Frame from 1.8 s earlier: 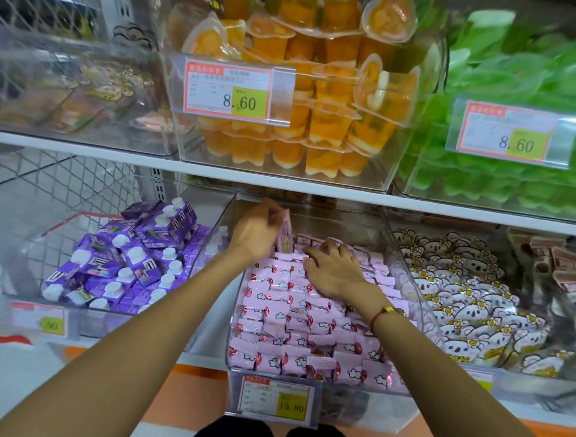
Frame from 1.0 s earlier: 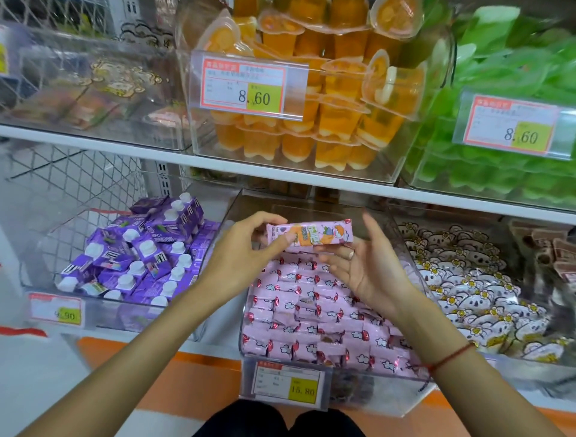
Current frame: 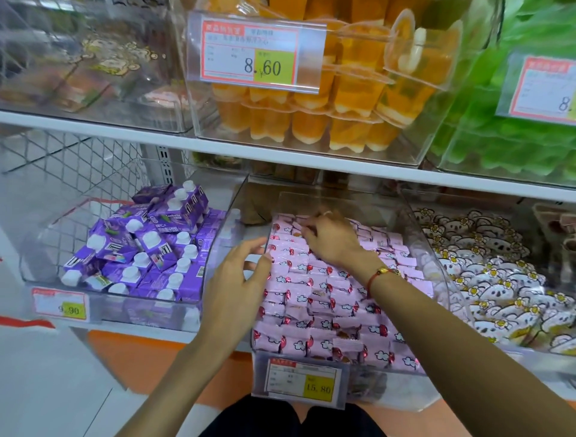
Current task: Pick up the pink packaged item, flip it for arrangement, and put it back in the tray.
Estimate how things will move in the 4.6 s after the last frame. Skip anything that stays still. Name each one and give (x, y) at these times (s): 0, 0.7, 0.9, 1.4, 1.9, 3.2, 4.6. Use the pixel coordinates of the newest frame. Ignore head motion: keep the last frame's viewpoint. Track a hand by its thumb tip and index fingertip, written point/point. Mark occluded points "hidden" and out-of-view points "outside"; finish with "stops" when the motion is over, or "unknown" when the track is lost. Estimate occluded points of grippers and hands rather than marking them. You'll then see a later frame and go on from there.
pink snack packet: hidden hidden hidden (318, 215) (342, 217) (325, 216) hidden
left hand: (267, 253)/(272, 238) (319, 228)/(320, 221) (320, 228)/(321, 223) (316, 190)/(315, 194) (298, 193)/(305, 192) (265, 261)/(265, 243) (337, 232)/(333, 230)
right hand: (302, 225)/(300, 226) (337, 239)/(331, 223) (336, 237)/(330, 226) (333, 239)/(327, 229) (346, 221)/(349, 208) (321, 224)/(321, 205) (355, 238)/(348, 229)

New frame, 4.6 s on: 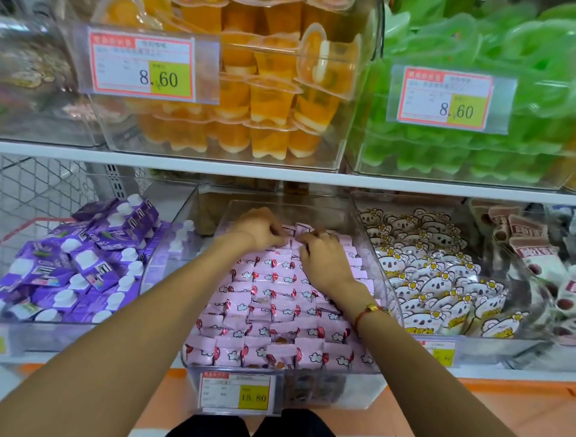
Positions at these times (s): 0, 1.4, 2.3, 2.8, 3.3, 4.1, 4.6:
pink snack packet: hidden hidden hidden hidden (300, 234) (311, 235) (301, 250)
left hand: (287, 238)/(284, 236) (276, 224)/(265, 219) (263, 242)/(272, 230) (287, 241)/(284, 230) (300, 250)/(288, 233) (302, 251)/(310, 218) (283, 216)/(295, 239)
right hand: (305, 242)/(299, 234) (336, 202)/(313, 215) (294, 227)/(294, 207) (313, 225)/(302, 222) (303, 236)/(301, 239) (348, 216)/(344, 218) (303, 253)/(299, 229)

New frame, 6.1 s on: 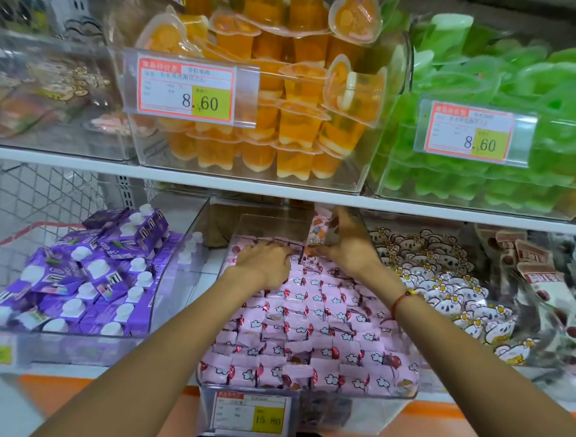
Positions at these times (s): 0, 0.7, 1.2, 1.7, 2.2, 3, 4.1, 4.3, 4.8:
pink snack packet: hidden hidden hidden hidden (319, 227) (356, 254) hidden hidden hidden
left hand: (289, 254)/(297, 247) (298, 256)/(308, 248) (327, 251)/(325, 248) (324, 254)/(321, 252) (301, 200)/(300, 206) (337, 235)/(337, 244) (309, 259)/(312, 246) (310, 260)/(315, 246) (340, 254)/(336, 253)
right hand: (309, 250)/(324, 218) (333, 258)/(323, 255) (347, 295)/(336, 284) (346, 295)/(335, 282) (349, 289)/(338, 278) (391, 229)/(362, 248) (324, 257)/(317, 258) (334, 264)/(323, 262) (397, 292)/(386, 277)

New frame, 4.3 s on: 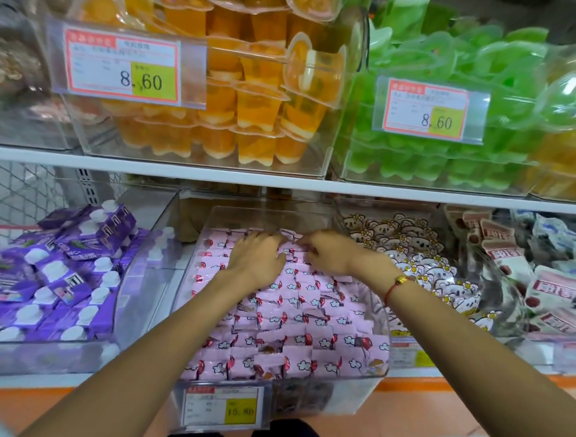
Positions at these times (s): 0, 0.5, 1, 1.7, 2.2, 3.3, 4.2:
pink snack packet: hidden hidden (313, 228) (326, 261) (344, 241) (319, 238) hidden
left hand: (284, 249)/(289, 235) (315, 242)/(311, 241) (304, 206)/(306, 202) (312, 239)/(317, 237) (320, 231)/(319, 254) (296, 249)/(297, 241) (315, 242)/(308, 252)
right hand: (309, 252)/(298, 250) (368, 275)/(358, 261) (362, 272)/(359, 266) (348, 256)/(346, 251) (358, 246)/(349, 254) (315, 240)/(313, 228) (360, 254)/(354, 248)

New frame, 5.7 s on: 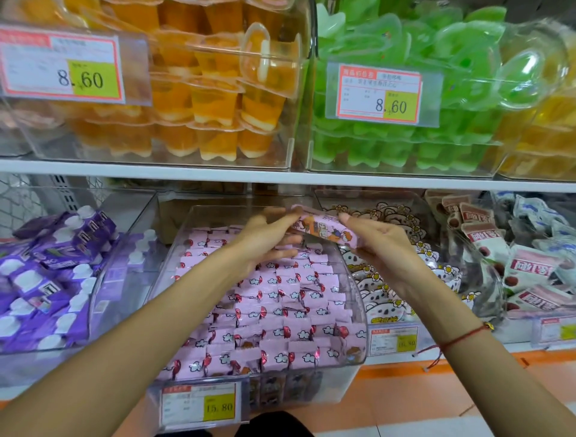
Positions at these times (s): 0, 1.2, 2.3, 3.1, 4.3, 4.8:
pink snack packet: hidden hidden (187, 239) (189, 229) (175, 256) (204, 208)
left hand: (303, 210)/(295, 212) (296, 242)/(312, 227) (168, 259)/(178, 248) (165, 260)/(177, 247) (194, 230)/(205, 247) (169, 275)/(170, 249)
right hand: (340, 217)/(335, 226) (325, 233)/(319, 226) (212, 242)/(214, 246) (200, 223)/(202, 223) (218, 246)/(217, 204) (221, 205)/(241, 190)

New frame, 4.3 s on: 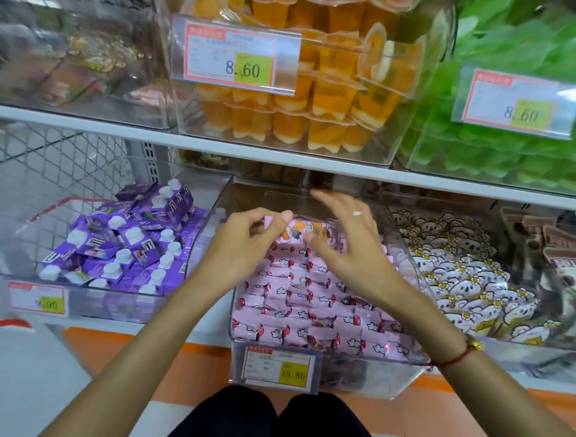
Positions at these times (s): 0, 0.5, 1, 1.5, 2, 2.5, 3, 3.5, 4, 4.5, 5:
pink snack packet: (299, 231) (292, 194) (263, 225) (264, 218) (264, 218) (264, 218) hidden hidden hidden hidden hidden
pink snack packet: hidden hidden hidden hidden (290, 209) (308, 210) (302, 226) (293, 197) (278, 201) hidden hidden
left hand: (291, 212)/(292, 230) (253, 250)/(254, 227) (247, 248)/(253, 229) (247, 247)/(252, 228) (247, 248)/(254, 228) (270, 239)/(258, 196) (280, 207)/(292, 224) (284, 198)/(276, 180) (277, 209)/(285, 185) (281, 217)/(296, 216) (308, 219)/(310, 220)
right hand: (305, 231)/(308, 192) (296, 194)/(313, 182) (275, 215)/(273, 221) (288, 215)/(286, 212) (290, 204)/(293, 202) (337, 190)/(340, 192) (310, 217)/(309, 195) (324, 199)/(325, 194) (301, 232)/(299, 216) (302, 232)/(299, 216) (308, 236)/(303, 223)

